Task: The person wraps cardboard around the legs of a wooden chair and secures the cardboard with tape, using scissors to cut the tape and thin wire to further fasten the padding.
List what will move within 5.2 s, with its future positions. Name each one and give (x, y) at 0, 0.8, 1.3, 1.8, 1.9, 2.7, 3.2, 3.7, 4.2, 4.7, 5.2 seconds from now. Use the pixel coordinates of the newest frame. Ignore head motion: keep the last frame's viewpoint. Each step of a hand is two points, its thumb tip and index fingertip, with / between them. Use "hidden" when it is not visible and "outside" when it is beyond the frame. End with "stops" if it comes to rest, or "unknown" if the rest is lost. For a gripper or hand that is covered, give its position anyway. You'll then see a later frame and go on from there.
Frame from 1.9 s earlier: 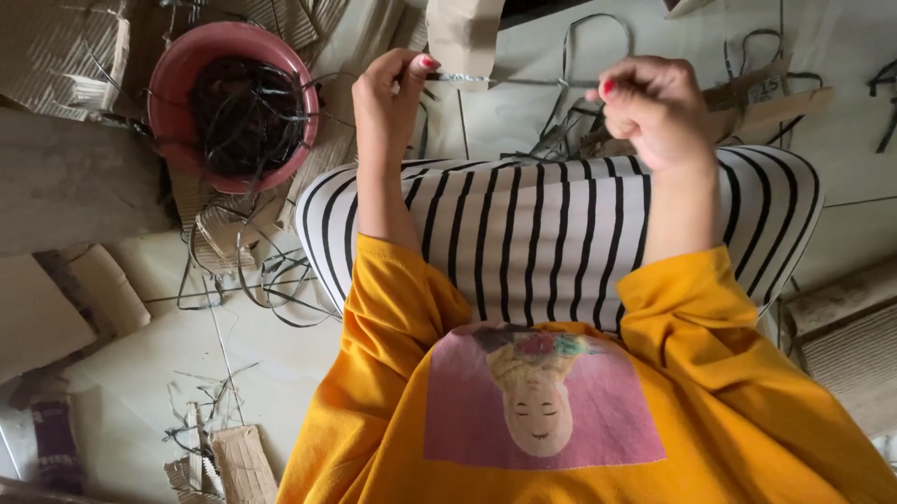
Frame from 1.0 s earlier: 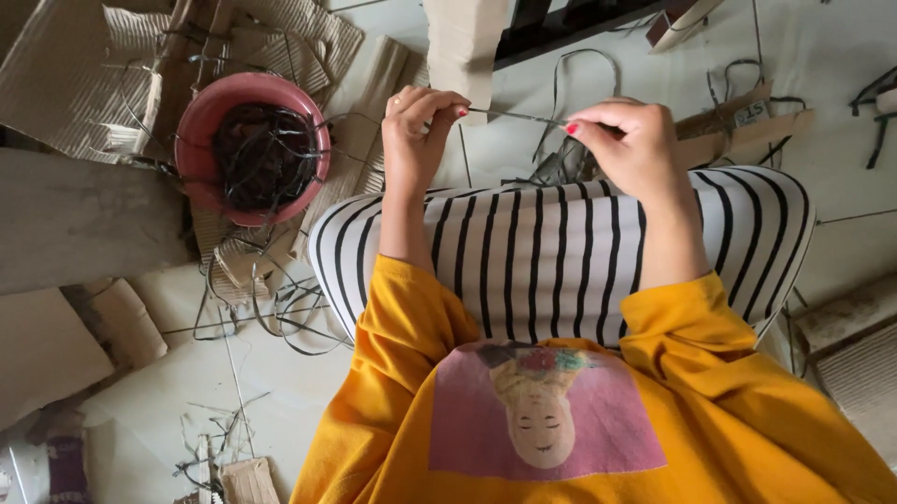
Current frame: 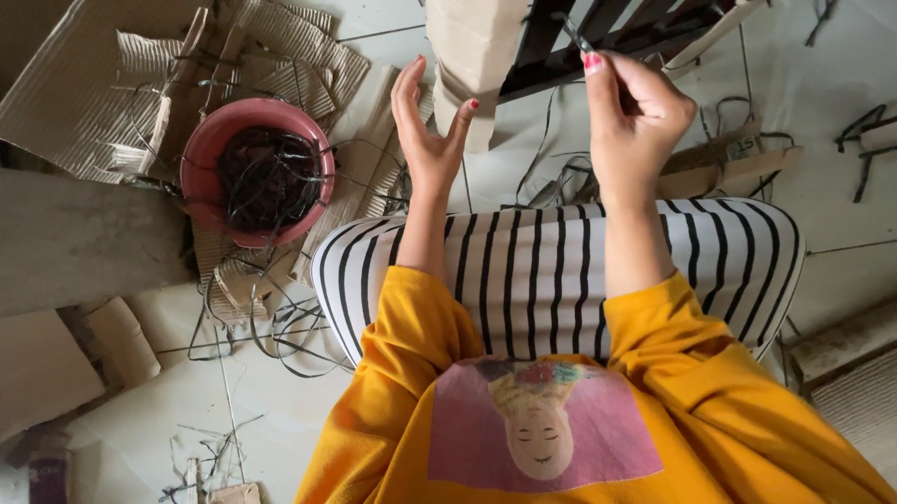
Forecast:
corrugated cardboard strip: (474, 59) (468, 51) (474, 206) (511, 267) (511, 267) (507, 254) (492, 57) (508, 8) stops
black plastic tie string: (576, 38) (540, 103) (546, 36) (506, 55) (447, 70) (445, 72) (437, 73) (443, 68) (445, 65) (453, 11) (484, 18)
left hand: (472, 102)/(419, 65) (484, 93)/(398, 44) (465, 170)/(466, 169) (428, 126)/(413, 94) (432, 96)/(413, 53) (419, 111)/(430, 91) (419, 97)/(424, 95) (441, 83)/(440, 87) (445, 84)/(447, 82) (460, 43)/(456, 46) (489, 45)/(494, 37)
right hand: (592, 60)/(588, 53) (548, 107)/(547, 99) (547, 58)/(542, 76) (518, 72)/(513, 79) (514, 74)/(511, 79) (523, 195)/(509, 206) (500, 98)/(507, 93) (513, 110)/(545, 90) (539, 74)/(548, 56) (520, 49)/(546, 47) (520, 36)/(502, 7)

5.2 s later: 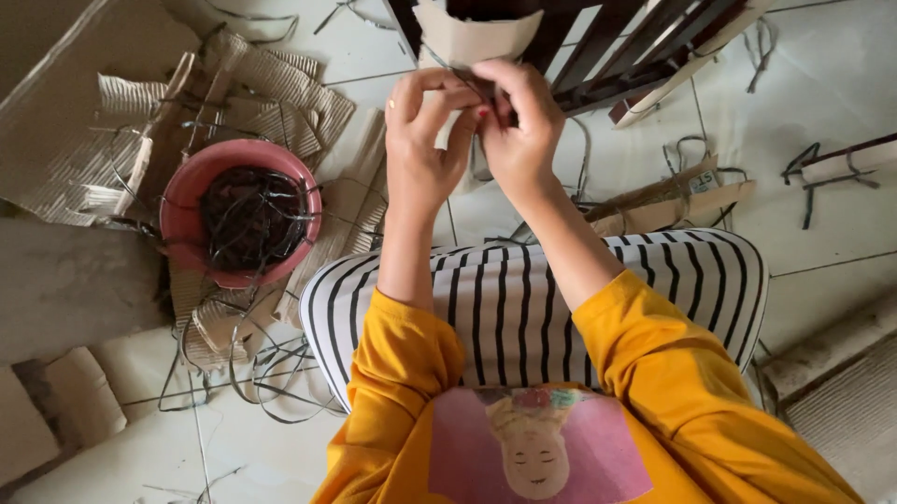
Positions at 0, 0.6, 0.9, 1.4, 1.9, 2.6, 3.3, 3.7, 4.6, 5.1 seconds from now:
black plastic tie string: (465, 78) (468, 105) (495, 96) (517, 104) (504, 127) (524, 97) (508, 105) (518, 105) (519, 102) (498, 103)
left hand: (471, 102)/(475, 96) (455, 91)/(463, 86) (469, 94)/(469, 92) (496, 97)/(495, 95) (503, 125)/(509, 119) (509, 114)/(516, 99) (498, 119)/(509, 104) (498, 121)/(518, 111) (499, 100)/(508, 98) (453, 89)/(459, 87)
right hand: (497, 92)/(482, 70) (490, 106)/(481, 110) (513, 101)/(532, 68) (539, 127)/(522, 130) (496, 144)/(493, 127) (504, 141)/(503, 152) (513, 90)/(525, 88) (528, 99)/(533, 102) (536, 98)/(533, 109) (531, 125)/(533, 139)

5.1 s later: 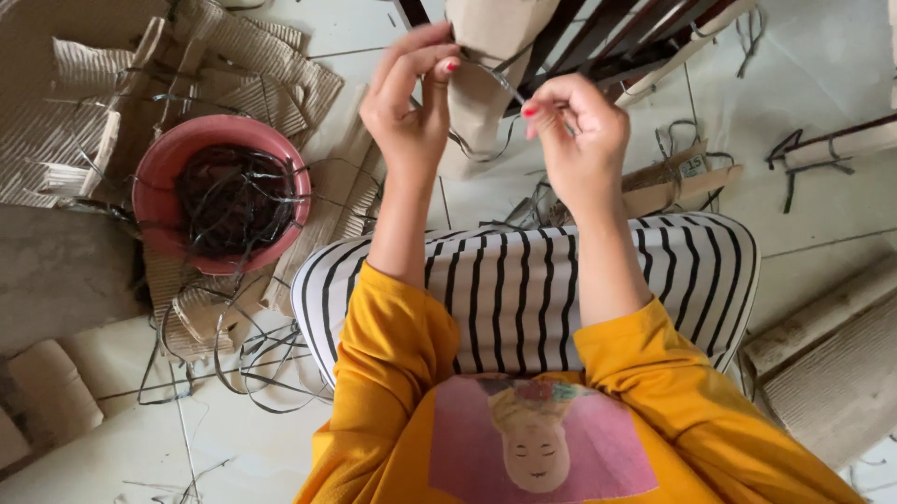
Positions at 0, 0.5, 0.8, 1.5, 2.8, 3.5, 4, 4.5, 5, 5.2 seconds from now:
black plastic tie string: (493, 73) (484, 57) (482, 53) (462, 55) (482, 64) (480, 62) (477, 59) (469, 53) (477, 51) (480, 57)
left hand: (447, 56)/(452, 54) (422, 45)/(436, 49) (409, 46)/(420, 62) (457, 68)/(427, 47) (469, 65)/(461, 62) (456, 54)/(439, 43) (465, 69)/(454, 59) (461, 69)/(449, 69) (459, 74)/(468, 63) (460, 76)/(473, 59)
right hand: (528, 98)/(529, 113) (535, 106)/(538, 125) (531, 67)/(541, 84) (484, 80)/(501, 82) (482, 110)/(498, 91) (471, 91)/(480, 96) (469, 75)/(465, 72) (482, 64)/(478, 65) (491, 69)/(503, 49) (490, 63)/(497, 47)

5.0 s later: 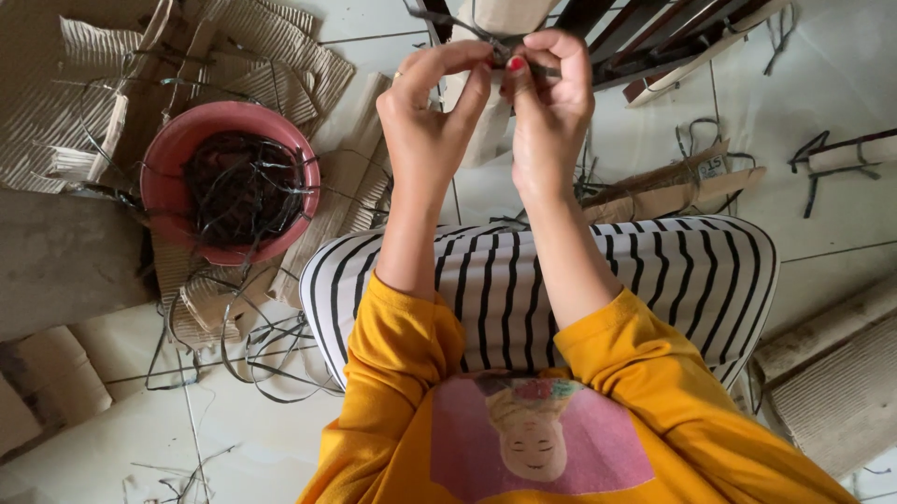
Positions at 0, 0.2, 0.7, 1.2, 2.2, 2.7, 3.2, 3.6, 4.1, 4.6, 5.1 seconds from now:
black plastic tie string: (498, 45) (501, 51) (491, 54) (506, 56) (501, 132) (516, 119) (516, 119) (516, 119) (516, 119) (516, 119) (467, 46)
black-handled scissors: hidden hidden hidden hidden hidden hidden hidden (512, 231) (524, 200) (528, 195) (601, 180)
folded brown cardboard piece: (673, 188) (673, 188) (673, 188) (673, 188) (673, 188) (640, 196) (649, 192) (659, 187) (679, 176) stops
left hand: (479, 70)/(490, 59) (480, 73)/(495, 56) (471, 61)/(470, 65) (449, 27)/(459, 45) (532, 172)/(544, 172) (512, 283)/(519, 268) (526, 295)/(525, 274) (529, 287)/(527, 264) (534, 285)/(527, 274) (496, 152)/(499, 150) (456, 78)/(458, 76)
right hand: (512, 65)/(527, 44) (513, 60)/(521, 43) (502, 72)/(509, 68) (546, 91)/(543, 98) (593, 196)/(594, 185) (581, 194)/(563, 163) unknown

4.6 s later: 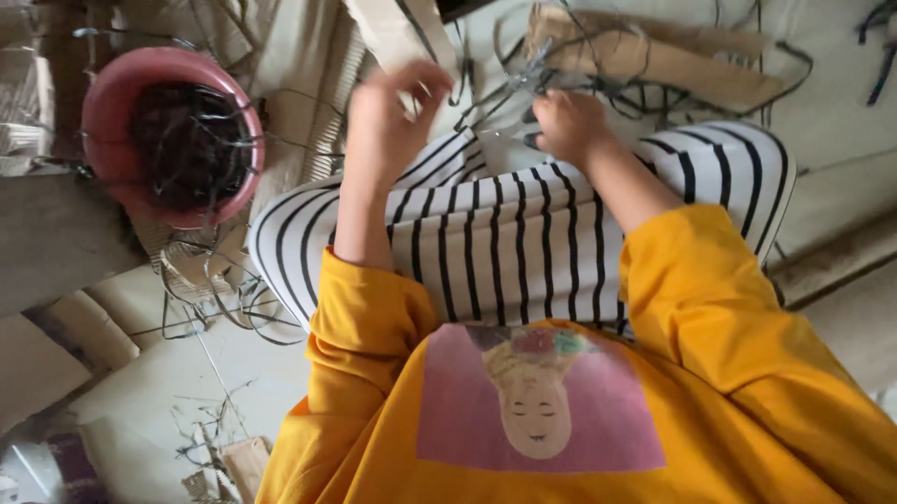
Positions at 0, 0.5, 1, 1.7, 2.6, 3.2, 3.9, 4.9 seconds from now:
black plastic tie string: (418, 31) outside outside outside stops
short black tie string: hidden hidden hidden (333, 20) (467, 76) (460, 91) (457, 87) (475, 25)
black-handled scissors: (521, 126) (596, 108) (479, 48) (492, 57) (538, 111) hidden hidden (498, 127)
left hand: (443, 97)/(448, 92) (339, 17)/(348, 10) (330, 19)/(340, 9) (339, 36)/(352, 27) (473, 97)/(478, 90) (482, 108)/(461, 85) (484, 95)/(494, 103) (396, 44)/(355, 25)
right hand: (543, 137)/(550, 123) (604, 124)/(586, 116) (524, 87)/(542, 84) (520, 92)/(524, 110) (573, 135)/(578, 141) (471, 142)/(470, 121) (470, 88)/(470, 77) (537, 79)/(529, 76)

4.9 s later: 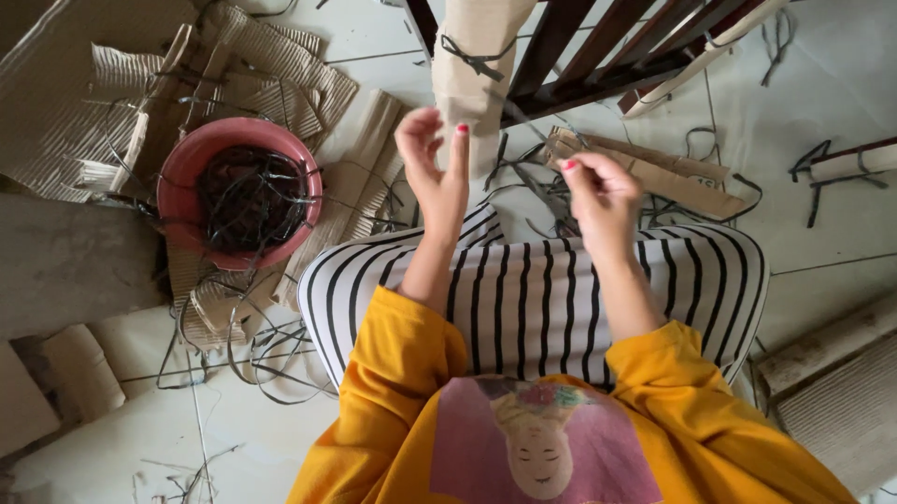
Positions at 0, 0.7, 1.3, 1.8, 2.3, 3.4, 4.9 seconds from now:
short black tie string: (526, 122) (561, 84) (557, 72) (557, 85) (566, 87) (527, 77) (412, 84)
left hand: (470, 126)/(440, 111) (491, 111)/(430, 78) (490, 109)/(433, 77) (491, 108)/(436, 76) (489, 107)/(434, 75) (431, 109)/(394, 63) (374, 95)/(369, 72)
right hand: (570, 164)/(563, 161) (593, 135)/(593, 131) (572, 124)/(567, 130) (575, 143)/(571, 159) (595, 150)/(589, 173) (541, 83)/(539, 80) (517, 110)/(516, 103)

